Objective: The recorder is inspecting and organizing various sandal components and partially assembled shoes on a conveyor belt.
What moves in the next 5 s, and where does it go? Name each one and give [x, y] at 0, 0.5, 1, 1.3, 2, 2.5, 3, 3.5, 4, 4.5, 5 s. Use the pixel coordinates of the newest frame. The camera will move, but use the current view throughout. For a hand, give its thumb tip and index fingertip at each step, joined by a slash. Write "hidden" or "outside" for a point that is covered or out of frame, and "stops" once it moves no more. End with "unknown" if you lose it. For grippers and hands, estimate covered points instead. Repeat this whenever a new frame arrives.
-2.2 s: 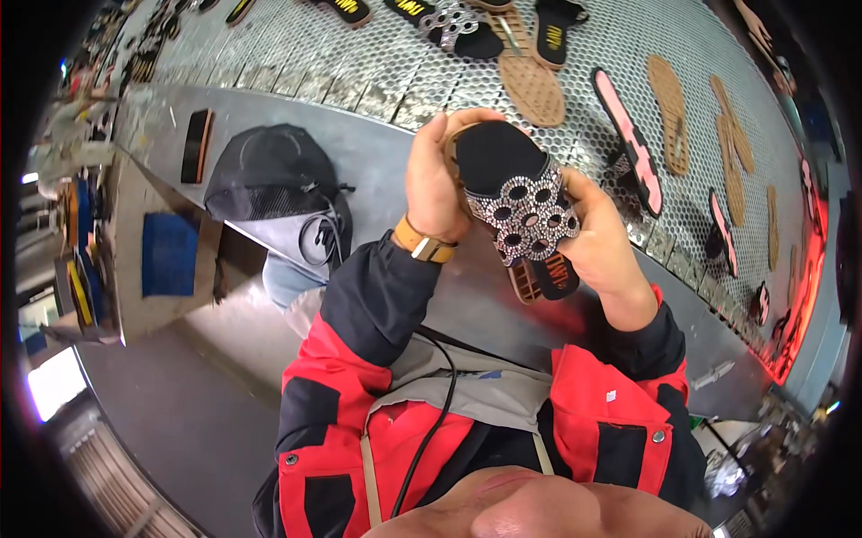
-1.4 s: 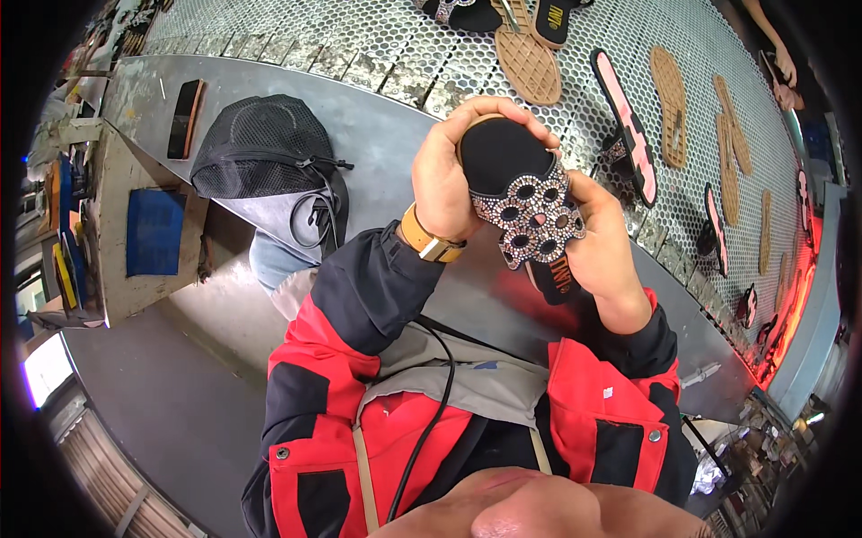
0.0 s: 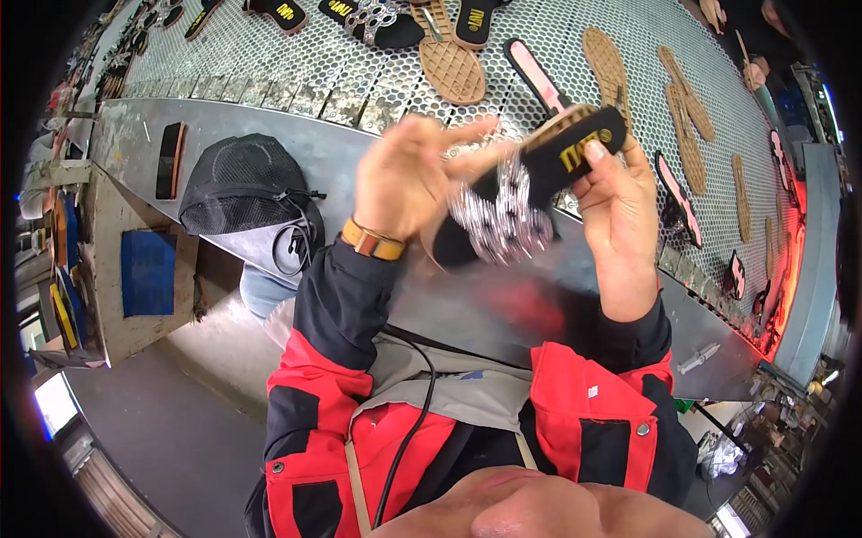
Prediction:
black rhinestone sandal with tan sole: [525, 186] [491, 216] [471, 214] [514, 223] [634, 267] [620, 184] outside outside stops
black rhinestone sandal upper: [373, 20] [373, 20] [373, 20] [373, 20] [373, 20] [373, 20] [382, 15] [268, 50] outside [569, 110] [686, 174]
tan waffle-pattern sole: [448, 58] [448, 58] [448, 58] [448, 58] [448, 58] [448, 58] [448, 58] [346, 47] [429, 48] [555, 290] [553, 289]
left hand: [401, 113]/[447, 132] [442, 126]/[479, 144] [415, 127]/[480, 144] [464, 135]/[493, 151] [476, 130]/[506, 126] [393, 61]/[410, 56] [373, 20]/outside [274, 28]/[273, 7] unknown
right hand: [586, 148]/[590, 126] [490, 247]/[517, 187] [490, 237]/[517, 201] [491, 239]/[525, 212] [578, 219]/[573, 212] [534, 62]/[519, 92] outside [375, 83]/[392, 55] [444, 101]/[448, 70] [548, 231]/[532, 174] [685, 189]/[669, 136]

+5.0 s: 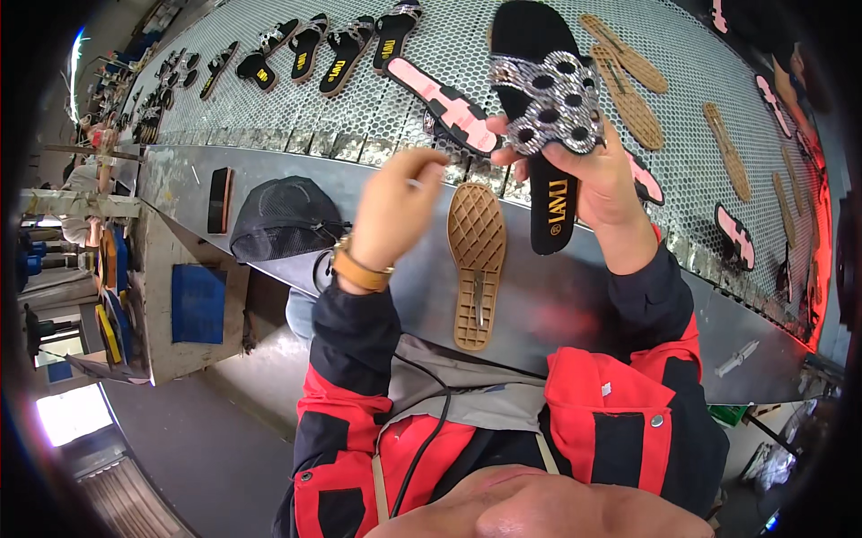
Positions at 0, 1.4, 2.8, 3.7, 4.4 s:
black rhinestone sandal upper: [545, 121] [494, 227] [539, 241] [586, 223] [569, 234]
tan waffle-pattern sole: [475, 265] [432, 188] [487, 168] [565, 184] hidden
left hand: [444, 178]/[443, 161] [403, 162]/[444, 140] [462, 166]/[523, 143] [496, 175]/[534, 178] [520, 178]/[549, 182]
right hand: [551, 136]/[528, 95] [508, 237]/[490, 214] [544, 247]/[535, 232] [616, 180]/[611, 155] [572, 264]/[585, 219]

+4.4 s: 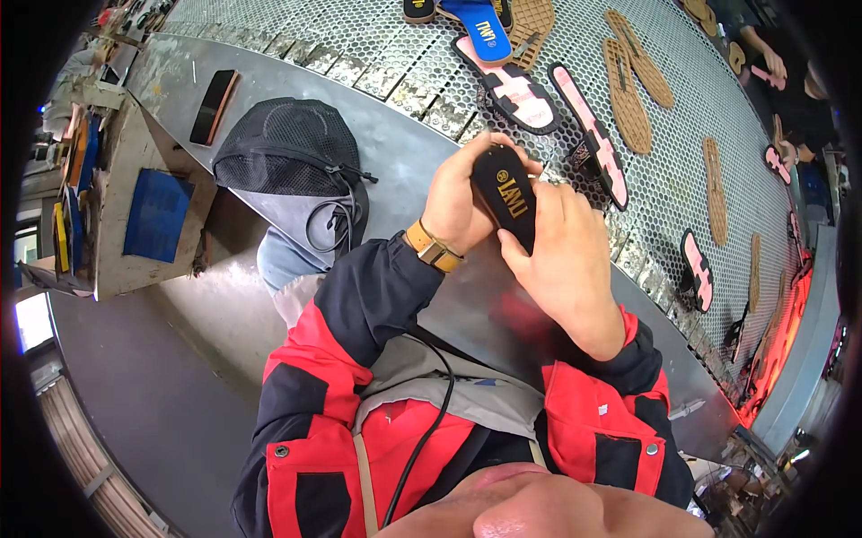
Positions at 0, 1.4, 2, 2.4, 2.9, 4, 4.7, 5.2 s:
black rhinestone sandal upper: [512, 199] [489, 200] [407, 56] [352, 8] stops
blue rhinestone sandal: [481, 24] [481, 24] [463, 0] outside [509, 218] [548, 309] [542, 318] [544, 252]
left hand: [477, 132]/[507, 143] [476, 143]/[496, 118] outside/[346, 18] [309, 31]/[313, 16] [433, 133]/[512, 119] [534, 266]/[569, 248] [550, 272]/[572, 286] [540, 206]/[553, 188]
right hand: [510, 235]/[535, 190] [537, 183]/[546, 150] outside/[502, 11] [475, 4]/[479, 14] [535, 285]/[529, 261] [609, 270]/[591, 273] [609, 294]/[591, 314] [609, 313]/[598, 283]

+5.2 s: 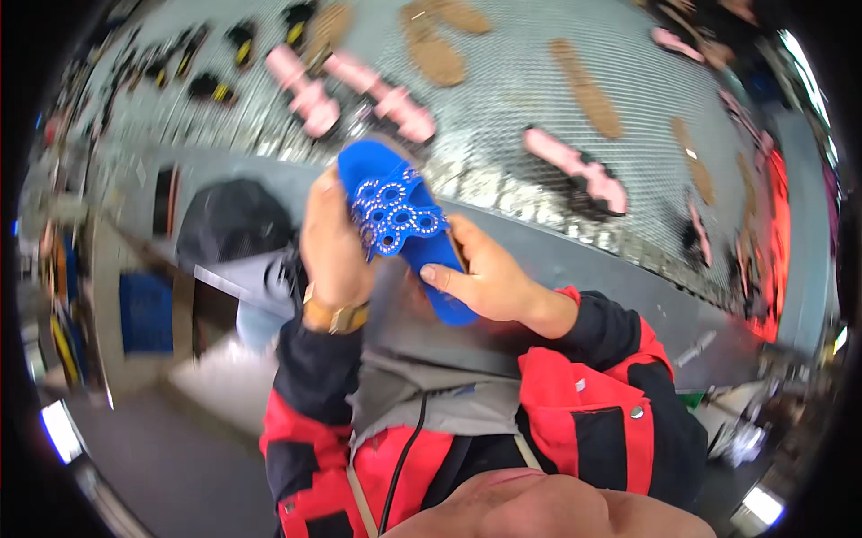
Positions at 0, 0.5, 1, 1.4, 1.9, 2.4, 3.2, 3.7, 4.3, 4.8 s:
blue rhinestone sandal: [401, 226] [732, 110] stops
black rhinestone sandal upper with pink underside: [302, 90] [299, 95] [492, 204] [502, 168] [552, 143] [571, 145] [495, 260] [503, 263] [532, 265] [547, 268]
tan waffle-pattern sole: [326, 34] [326, 34] [326, 34] [305, 50] [281, 48] [502, 218] [435, 207] [449, 204] [485, 199] [510, 199]
left hand: [326, 185]/[347, 166] [320, 117]/[313, 107] [384, 190]/[407, 194] [308, 89]/[296, 70] [282, 74]/[267, 82] [474, 220]/[466, 195] [410, 190]/[464, 172] [429, 194]/[483, 183] [453, 187]/[523, 170] [530, 214]/[535, 182]
right hand: [431, 252]/[424, 230] [631, 88]/[609, 82] [539, 172]/[547, 136] [523, 196]/[540, 131] [526, 199]/[525, 179] [522, 201]/[524, 169] [516, 265]/[498, 236] [523, 263]/[509, 243] [534, 269]/[530, 242] [543, 277]/[548, 249]

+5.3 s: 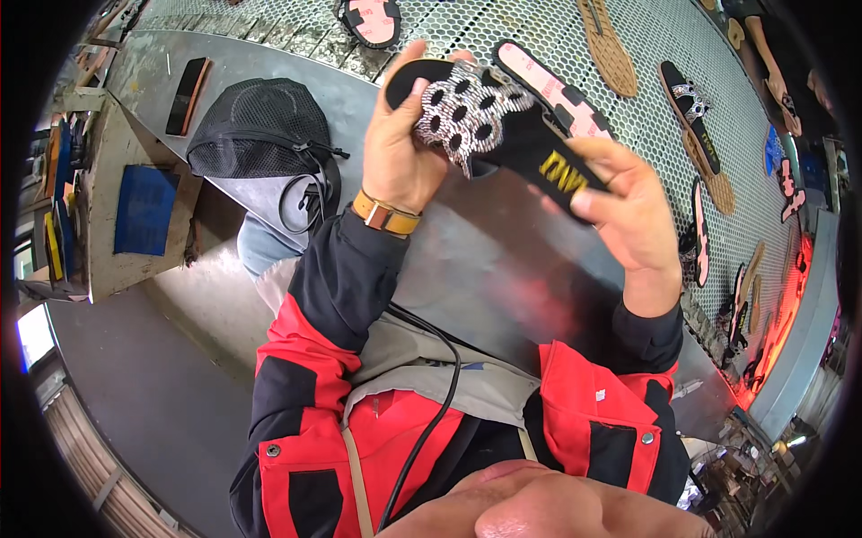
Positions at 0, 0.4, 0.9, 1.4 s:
black rhinestone sandal upper with pink underside: [492, 130] [539, 230] [497, 180] [495, 177]
tan waffle-pattern sole: [496, 132] [511, 152] hidden hidden
left hand: [424, 80]/[443, 55] [509, 136]/[551, 133] [460, 103]/[496, 124] [466, 105]/[499, 126]
right hand: [582, 193]/[572, 139] [551, 204]/[544, 157] [499, 223]/[531, 176] [497, 224]/[526, 180]

